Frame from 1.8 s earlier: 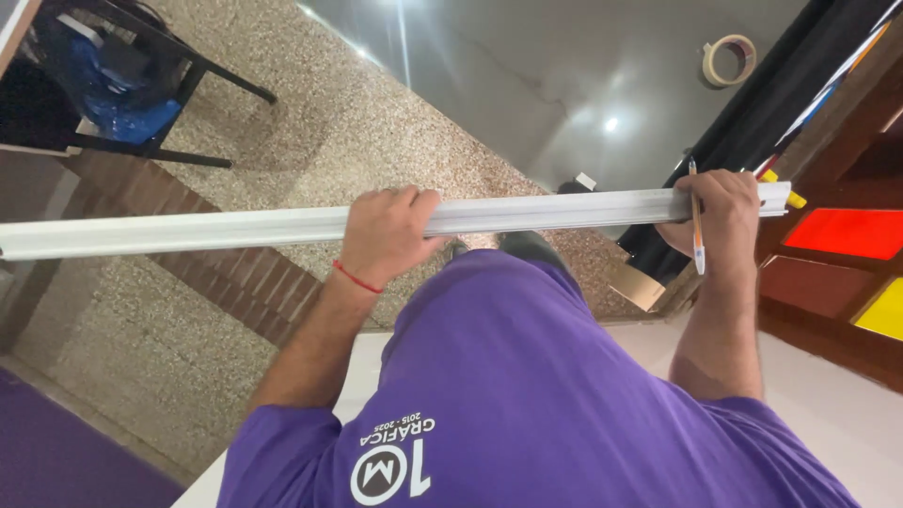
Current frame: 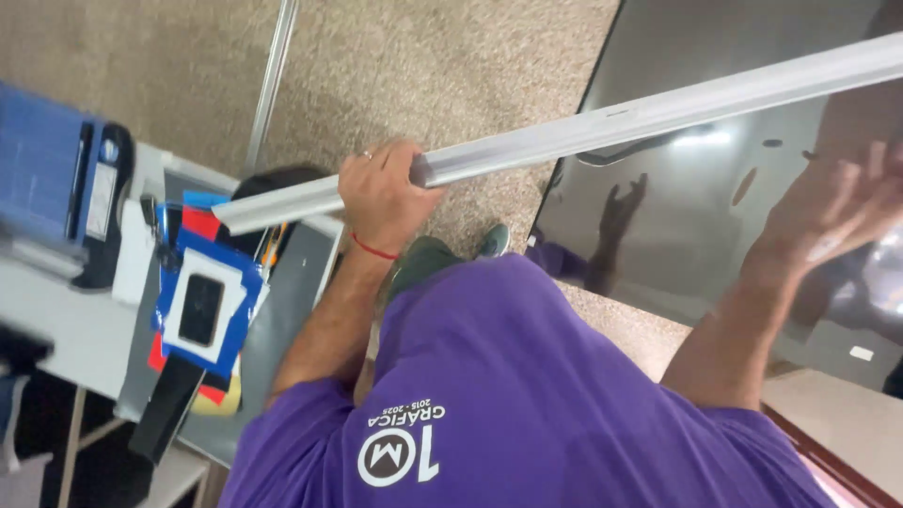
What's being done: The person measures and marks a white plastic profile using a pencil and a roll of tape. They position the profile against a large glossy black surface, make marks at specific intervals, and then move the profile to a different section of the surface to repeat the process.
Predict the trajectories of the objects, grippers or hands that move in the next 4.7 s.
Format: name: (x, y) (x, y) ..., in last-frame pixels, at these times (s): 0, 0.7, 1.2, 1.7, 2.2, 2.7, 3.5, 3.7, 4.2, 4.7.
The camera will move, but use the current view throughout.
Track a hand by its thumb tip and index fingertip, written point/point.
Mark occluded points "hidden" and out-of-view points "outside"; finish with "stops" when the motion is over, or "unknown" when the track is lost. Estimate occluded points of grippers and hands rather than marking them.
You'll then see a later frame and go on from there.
long white plastic profile: (578, 133) (660, 120) (700, 90) outside outside outside outside outside outside outside
orange and white pen: (840, 229) (741, 190) (791, 201) outside outside outside outside outside outside outside
left hand: (450, 163)/(420, 161) (509, 105)/(509, 64) outside outside outside outside unknown
right hand: (854, 162)/(881, 148) (752, 131)/(756, 139) (829, 119)/(852, 122) outside outside outside outside outside outside outside

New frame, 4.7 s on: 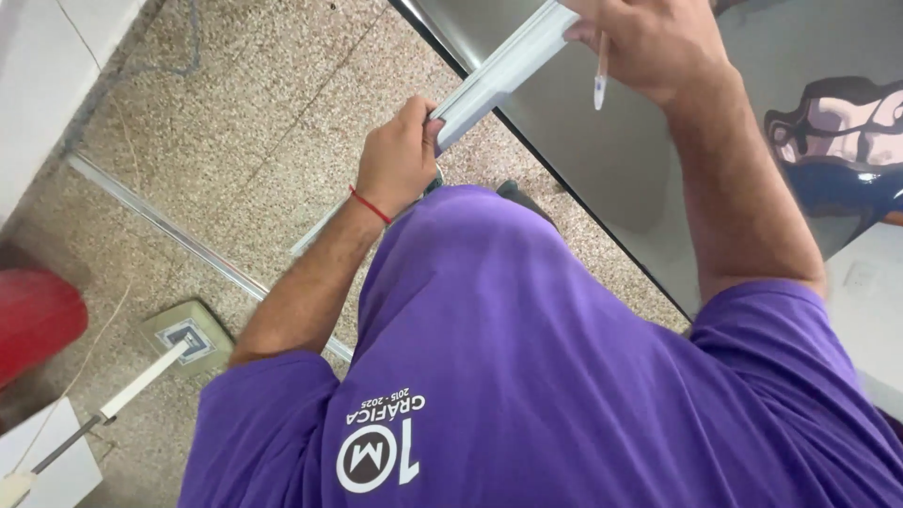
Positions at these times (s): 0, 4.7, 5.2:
long white plastic profile: (494, 78) (505, 56) outside
orange and white pen: (602, 59) hidden (625, 217)
left hand: (437, 121)/(432, 120) (442, 127)/(417, 115) (529, 162)/(532, 132)

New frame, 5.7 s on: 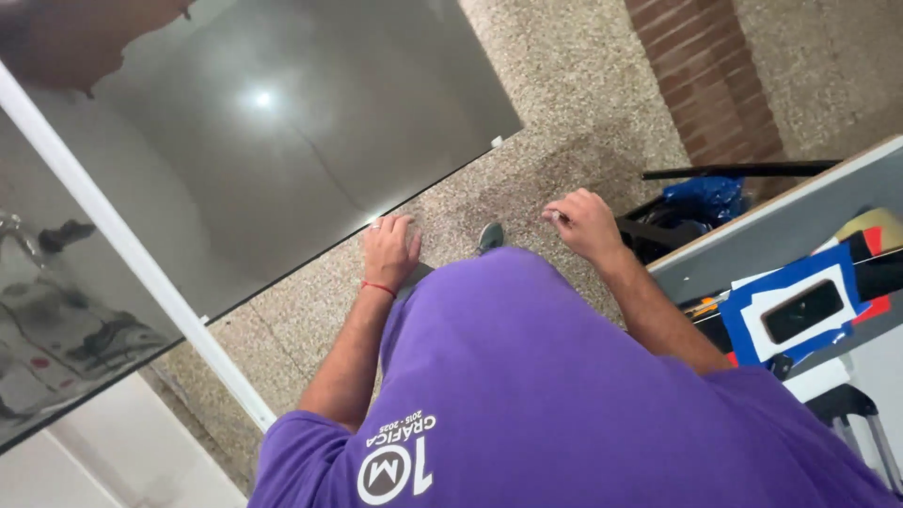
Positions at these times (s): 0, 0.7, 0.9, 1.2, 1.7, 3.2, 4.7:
orange and white pen: (557, 216) (621, 187) (653, 147) outside outside outside outside
left hand: (421, 233)/(413, 220) (458, 148)/(445, 134) (464, 129)/(443, 132) (492, 89)/(474, 102) outside outside outside
right hand: (543, 215)/(547, 210) (624, 196)/(627, 203) (655, 146)/(657, 151) outside/(667, 1) outside outside outside

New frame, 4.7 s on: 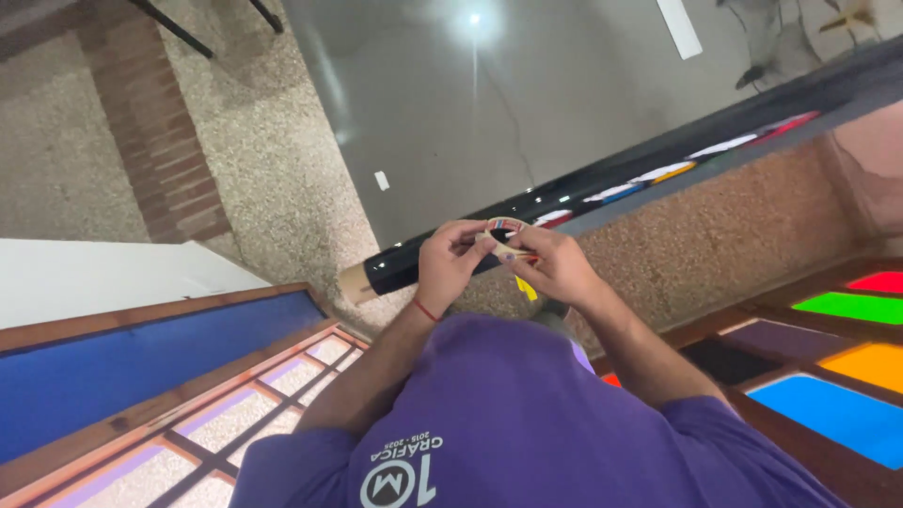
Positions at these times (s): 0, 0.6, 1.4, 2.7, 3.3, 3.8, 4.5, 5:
orange and white pen: (528, 257) (698, 222) (778, 133) (668, 46) (654, 56) (649, 62) (648, 65) (740, 0)
roll of masking tape: (509, 238) (683, 203) (799, 82) (769, 15) stops
left hand: (493, 239)/(484, 223) (686, 227)/(675, 228) (691, 92)/(689, 100) (662, 81)/(656, 83) (655, 83)/(640, 85) (660, 83)/(642, 85) (661, 84)/(650, 83) (662, 81)/(662, 84)
right hand: (513, 266)/(511, 254) (674, 227)/(677, 195) (763, 107)/(759, 102) (674, 62)/(670, 63) (664, 66)/(665, 68) (658, 71)/(659, 72) (657, 70)/(651, 64) outside/(695, 20)

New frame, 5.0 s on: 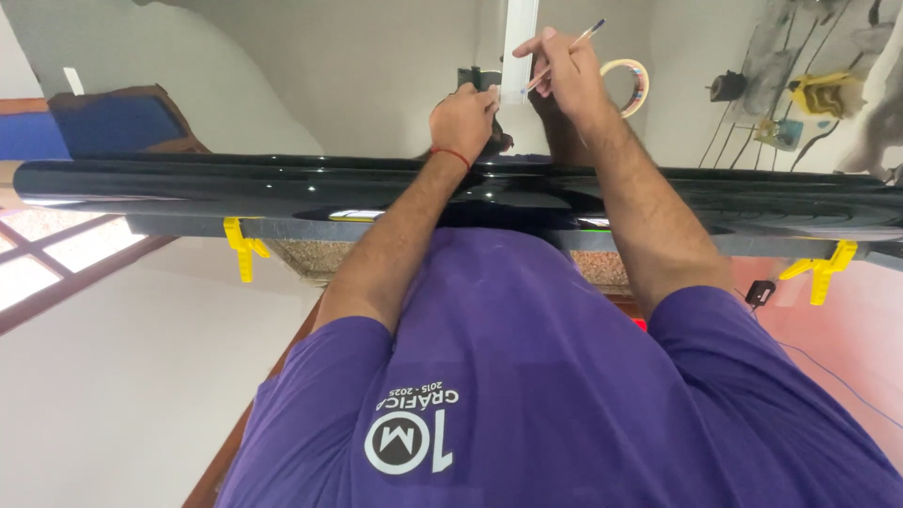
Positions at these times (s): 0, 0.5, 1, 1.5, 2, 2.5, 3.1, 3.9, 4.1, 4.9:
orange and white pen: (562, 58) (557, 78) (560, 131) (507, 134) (506, 134) (505, 133) (503, 135) (591, 116) (605, 101) (783, 207)
roll of masking tape: (621, 87) (621, 87) (621, 87) (621, 87) (621, 87) (621, 87) (621, 87) (617, 84) (620, 89) (793, 161)
left hand: (493, 101)/(497, 104) (473, 90)/(502, 81) (486, 90)/(491, 94) (483, 92)/(486, 93) (489, 89)/(490, 91) (489, 89)/(489, 92) (489, 88)/(489, 91) (486, 91)/(491, 92) (494, 107)/(504, 87) (513, 141)/(500, 136)
right hand: (543, 31)/(513, 54) (550, 86)/(566, 75) (553, 105)/(526, 108) (491, 116)/(502, 130) (493, 117)/(503, 130) (489, 112)/(501, 129) (491, 119)/(501, 130) (602, 98)/(593, 92) (616, 118)/(619, 94) (786, 205)/(792, 190)

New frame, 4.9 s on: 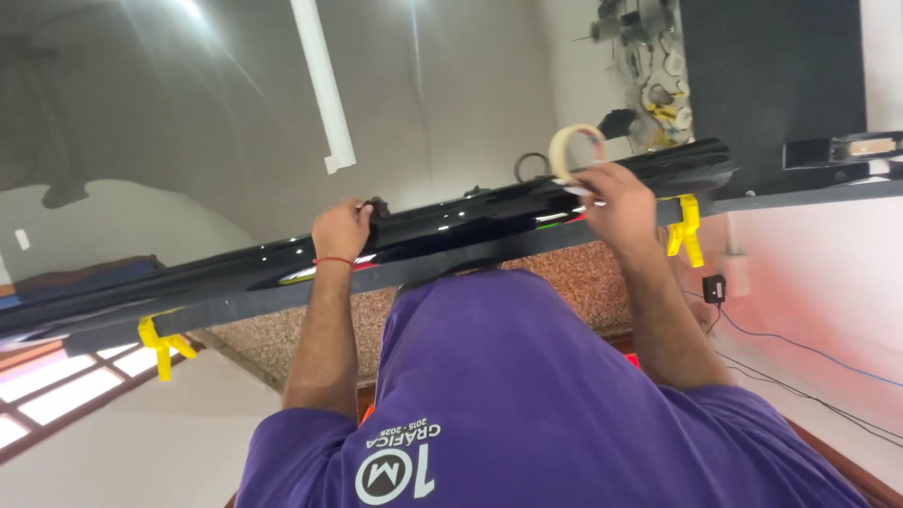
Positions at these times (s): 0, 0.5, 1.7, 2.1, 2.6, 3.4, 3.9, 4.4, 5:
long white plastic profile: (322, 78) (309, 40) (389, 58) (573, 29) (632, 20) (626, 14) (625, 7) outside outside
orange and white pen: (581, 192) (717, 129) (654, 74) (572, 8) (638, 9) (631, 34) (636, 31) (634, 13) outside
roll of masking tape: (578, 155) (736, 107) (727, 97) stops
left hand: (368, 205)/(362, 205) (349, 119)/(323, 121) (424, 132)/(408, 137) (595, 114)/(582, 127) (579, 135)/(561, 108) (592, 144)/(578, 109) (636, 134)/(624, 72) (637, 129)/(623, 74) (643, 120)/(623, 72)
right hand: (586, 190)/(576, 175) (728, 144)/(723, 131) (641, 75)/(644, 53) (567, 5)/outside (635, 5)/outside (628, 27)/(634, 17) (633, 29)/(642, 30) (633, 8)/(639, 14) outside

